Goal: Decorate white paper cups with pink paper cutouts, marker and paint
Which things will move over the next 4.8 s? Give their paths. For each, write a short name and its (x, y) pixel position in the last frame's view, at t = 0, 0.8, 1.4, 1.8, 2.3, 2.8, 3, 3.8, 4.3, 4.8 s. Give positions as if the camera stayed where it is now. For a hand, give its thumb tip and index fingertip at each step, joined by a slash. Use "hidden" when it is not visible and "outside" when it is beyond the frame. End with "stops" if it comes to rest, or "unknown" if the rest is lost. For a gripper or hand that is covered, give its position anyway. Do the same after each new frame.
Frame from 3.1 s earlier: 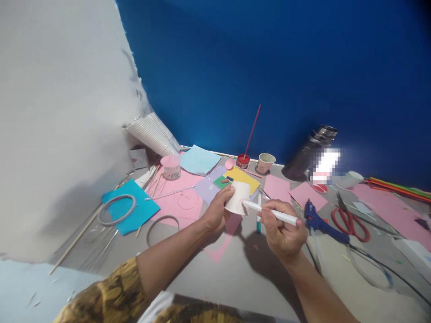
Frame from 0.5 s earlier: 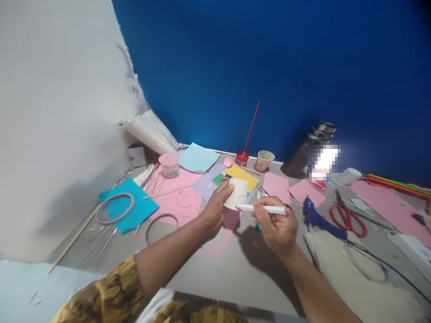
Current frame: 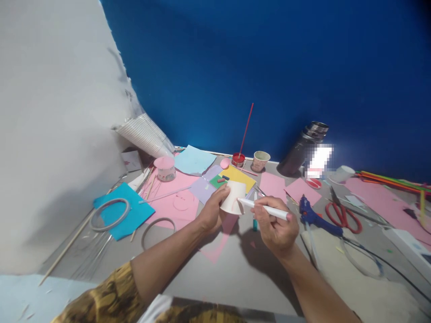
left hand: (232, 186)/(234, 187) (231, 187)/(234, 189) (231, 188)/(234, 189) (228, 186)/(238, 190) (228, 187)/(240, 192) (229, 187)/(239, 191) (230, 188)/(239, 192) (229, 187)/(240, 192) (229, 188)/(241, 193) (229, 188)/(243, 194)

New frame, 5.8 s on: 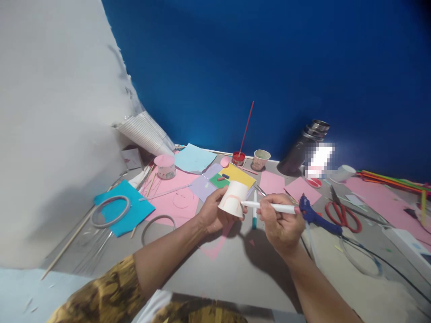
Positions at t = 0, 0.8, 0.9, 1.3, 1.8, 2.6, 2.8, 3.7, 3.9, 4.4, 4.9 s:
white marker with pink tip: (271, 207) (267, 209) (268, 209) (267, 208) (270, 206) (272, 206) (271, 207) (267, 207) (265, 206) (261, 209) (260, 207)
left hand: (229, 186)/(246, 192) (230, 186)/(246, 193) (230, 186)/(246, 192) (230, 186)/(246, 193) (230, 187)/(247, 193) (231, 188)/(248, 197) (231, 188)/(248, 196) (230, 188)/(239, 191) stops
right hand: (263, 203)/(260, 208) (259, 204)/(256, 211) (260, 204)/(257, 210) (260, 203)/(256, 210) (263, 202)/(259, 208) (266, 201)/(263, 207) (265, 202)/(262, 208) (259, 202)/(257, 207) (257, 203)/(254, 206) (255, 203)/(251, 209) (254, 204)/(252, 210)

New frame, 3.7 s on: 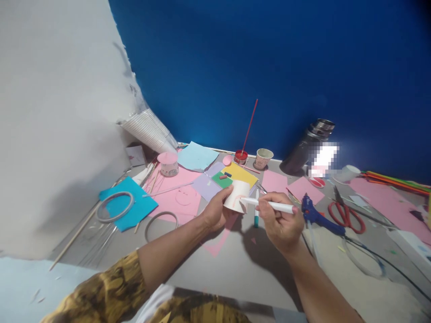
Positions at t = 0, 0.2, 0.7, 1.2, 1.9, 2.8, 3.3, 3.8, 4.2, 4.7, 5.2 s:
white paper cup: (238, 196) (238, 196) (239, 197) (238, 196) (237, 196) (236, 196) (236, 197) (232, 190) stops
white marker with pink tip: (270, 205) (268, 204) (264, 206) (263, 205) (263, 208) (268, 204) (270, 203) (264, 198) (278, 181) (270, 190) (265, 195)
left hand: (232, 186)/(241, 189) (233, 186)/(241, 187) (236, 187)/(239, 189) (235, 186)/(238, 188) (232, 186)/(240, 188) (232, 186)/(241, 190) (232, 185)/(243, 190) (229, 180)/(236, 182) stops
right hand: (261, 200)/(259, 204) (260, 200)/(257, 204) (257, 200)/(254, 206) (257, 201)/(254, 207) (256, 203)/(254, 209) (262, 200)/(259, 203) (262, 200)/(259, 204) (259, 193)/(257, 197) (274, 175)/(270, 179) (264, 188)/(262, 191) (257, 193)/(254, 196)

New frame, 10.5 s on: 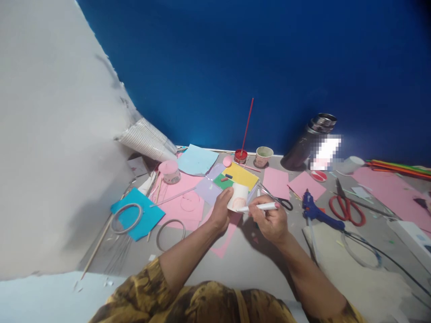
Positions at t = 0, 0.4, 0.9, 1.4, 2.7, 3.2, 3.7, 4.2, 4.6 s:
white paper cup: (238, 197) (238, 197) (238, 196) (238, 195) (238, 196) (238, 198) (239, 199) (223, 181) (216, 178)
white marker with pink tip: (259, 207) (262, 203) (266, 200) (260, 203) (265, 203) (263, 204) (261, 205) (263, 193) (239, 192)
left hand: (234, 186)/(236, 192) (233, 186)/(237, 191) (234, 184)/(238, 188) (235, 187)/(236, 190) (231, 185)/(241, 189) (231, 186)/(244, 191) (234, 186)/(240, 190) (211, 173)/(227, 173) (206, 171)/(219, 169)
right hand: (253, 204)/(251, 210) (255, 202)/(253, 206) (257, 198)/(255, 204) (254, 201)/(253, 207) (257, 200)/(256, 207) (257, 200)/(256, 206) (255, 202)/(255, 209) (255, 193)/(254, 185) (246, 201)/(240, 197)

